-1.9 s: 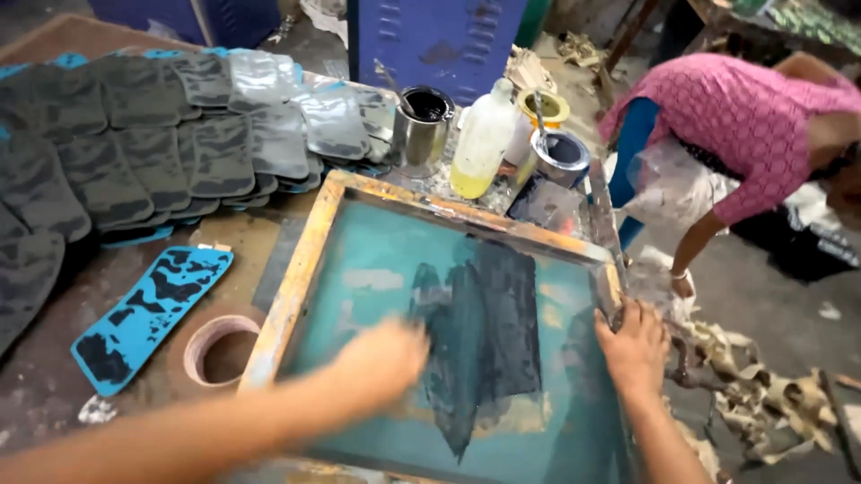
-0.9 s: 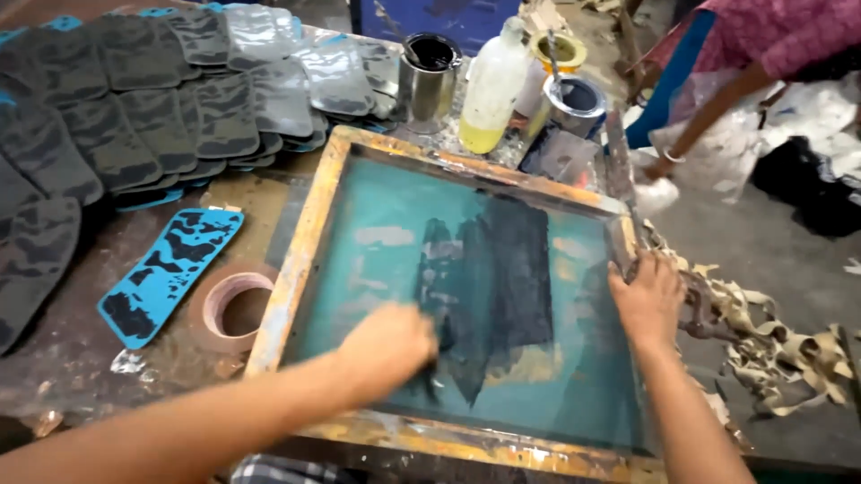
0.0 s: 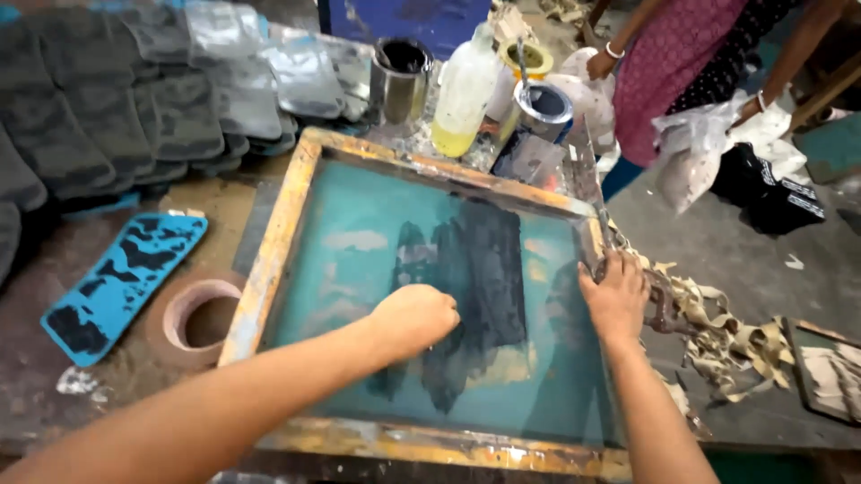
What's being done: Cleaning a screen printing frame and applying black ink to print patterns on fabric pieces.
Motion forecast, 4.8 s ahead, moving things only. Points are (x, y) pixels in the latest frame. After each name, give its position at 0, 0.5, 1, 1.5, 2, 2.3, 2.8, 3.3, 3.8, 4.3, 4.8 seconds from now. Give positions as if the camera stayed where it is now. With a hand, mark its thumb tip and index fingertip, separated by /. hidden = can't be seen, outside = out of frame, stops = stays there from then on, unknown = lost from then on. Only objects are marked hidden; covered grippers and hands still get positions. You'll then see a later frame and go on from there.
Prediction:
black ink-soaked rag: (451, 327) (445, 399) (453, 377) (455, 336) (415, 359) (432, 358) (430, 387) (440, 333) (432, 376) (412, 371) (372, 372)
left hand: (427, 346)/(427, 341) (430, 390)/(431, 385) (432, 374)/(435, 370) (435, 355)/(442, 348) (396, 362)/(420, 361) (413, 364)/(417, 359) (407, 393)/(409, 391) (421, 348)/(430, 342) (396, 392)/(398, 391) (381, 395)/(377, 392) (340, 397)/(346, 395)

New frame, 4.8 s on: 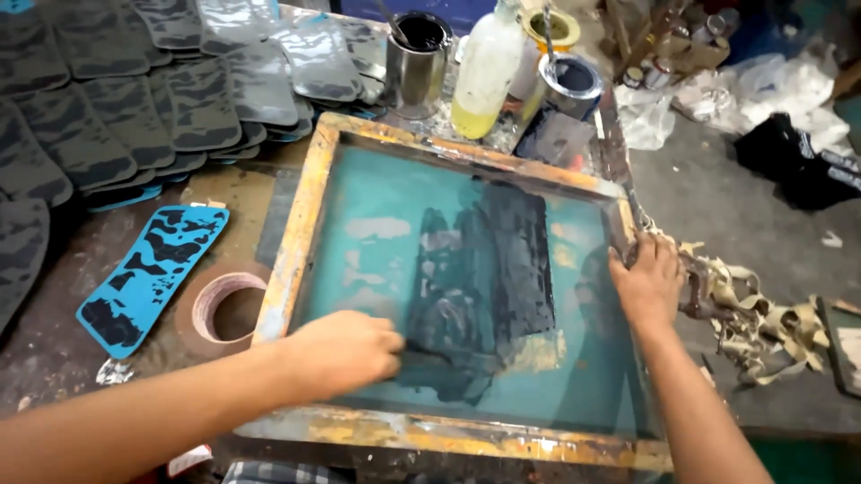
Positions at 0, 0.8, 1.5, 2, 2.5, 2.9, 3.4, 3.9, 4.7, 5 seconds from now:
black ink-soaked rag: (400, 352) (502, 350) (440, 341) (468, 351) (491, 359) (399, 334) (406, 363) (419, 314) (433, 362) (442, 364)
left hand: (369, 376)/(375, 374) (485, 351)/(482, 351) (414, 367)/(415, 366) (441, 368)/(442, 367) (454, 372)/(454, 370) (382, 349)/(398, 331) (389, 362)/(393, 363) (399, 333)/(399, 331) (414, 371)/(419, 371) (423, 374)/(423, 373)

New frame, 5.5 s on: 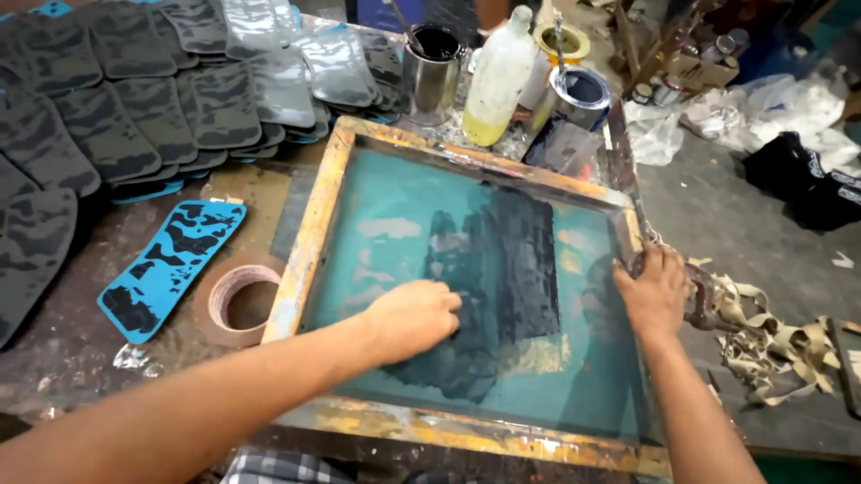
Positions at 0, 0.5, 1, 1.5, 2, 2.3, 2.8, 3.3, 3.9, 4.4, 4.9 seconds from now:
wooden screen printing frame with teal mesh: (465, 285) (457, 282) (460, 280) (455, 280) (459, 279) (461, 281) (453, 282) stops
black ink-soaked rag: (451, 323) (447, 374) (449, 327) (477, 381) (417, 363) (419, 367) (445, 335) (488, 334) (458, 384) (481, 357) (423, 360)
left hand: (434, 342)/(434, 340) (429, 378)/(426, 376) (433, 348)/(430, 345) (457, 382)/(456, 379) (397, 367)/(414, 366) (400, 355)/(398, 353) (435, 331)/(432, 326) (474, 337)/(471, 331) (437, 397)/(437, 391) (469, 364)/(463, 361) (405, 375)/(416, 371)

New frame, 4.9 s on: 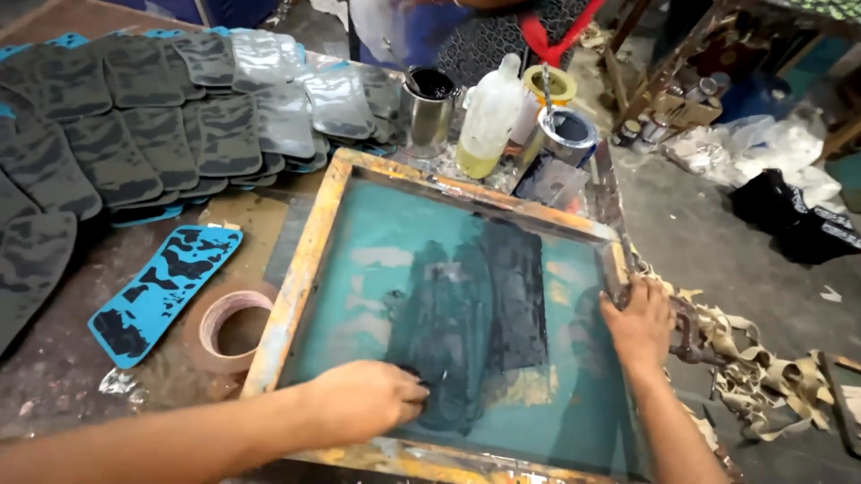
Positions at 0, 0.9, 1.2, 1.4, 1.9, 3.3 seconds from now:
wooden screen printing frame with teal mesh: (444, 315) (438, 325) (447, 311) (444, 316) (439, 312) outside
black ink-soaked rag: (417, 387) (409, 403) (453, 259) (469, 345) (455, 375) (804, 287)
left hand: (400, 402)/(410, 398) (400, 430)/(395, 427) (445, 278)/(441, 279) (460, 339)/(453, 338) (440, 413)/(444, 399) (781, 289)/(800, 271)
right hand: (600, 299)/(634, 275) (600, 299)/(633, 275) (606, 298)/(643, 274) (604, 297)/(640, 274) (603, 301)/(641, 279) outside

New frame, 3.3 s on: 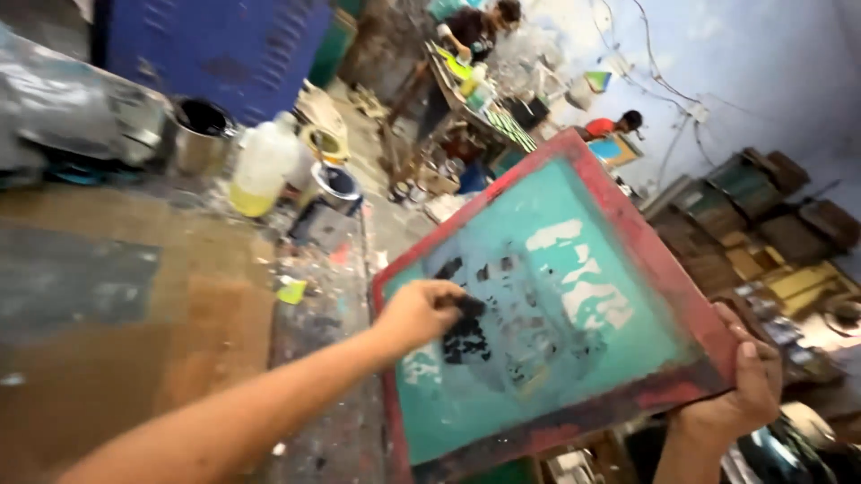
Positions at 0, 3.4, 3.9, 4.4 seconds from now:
wooden screen printing frame with teal mesh: (538, 312) (548, 330) (538, 316) (536, 321)
black ink-soaked rag: (465, 309) (538, 364) (542, 332) (547, 309)
left hand: (454, 311)/(464, 299) (522, 402)/(536, 369) (544, 397)/(540, 337) (552, 361)/(544, 311)
right hand: (747, 354)/(734, 341) (799, 378)/(783, 349) (735, 364)/(717, 348) (756, 375)/(740, 360)

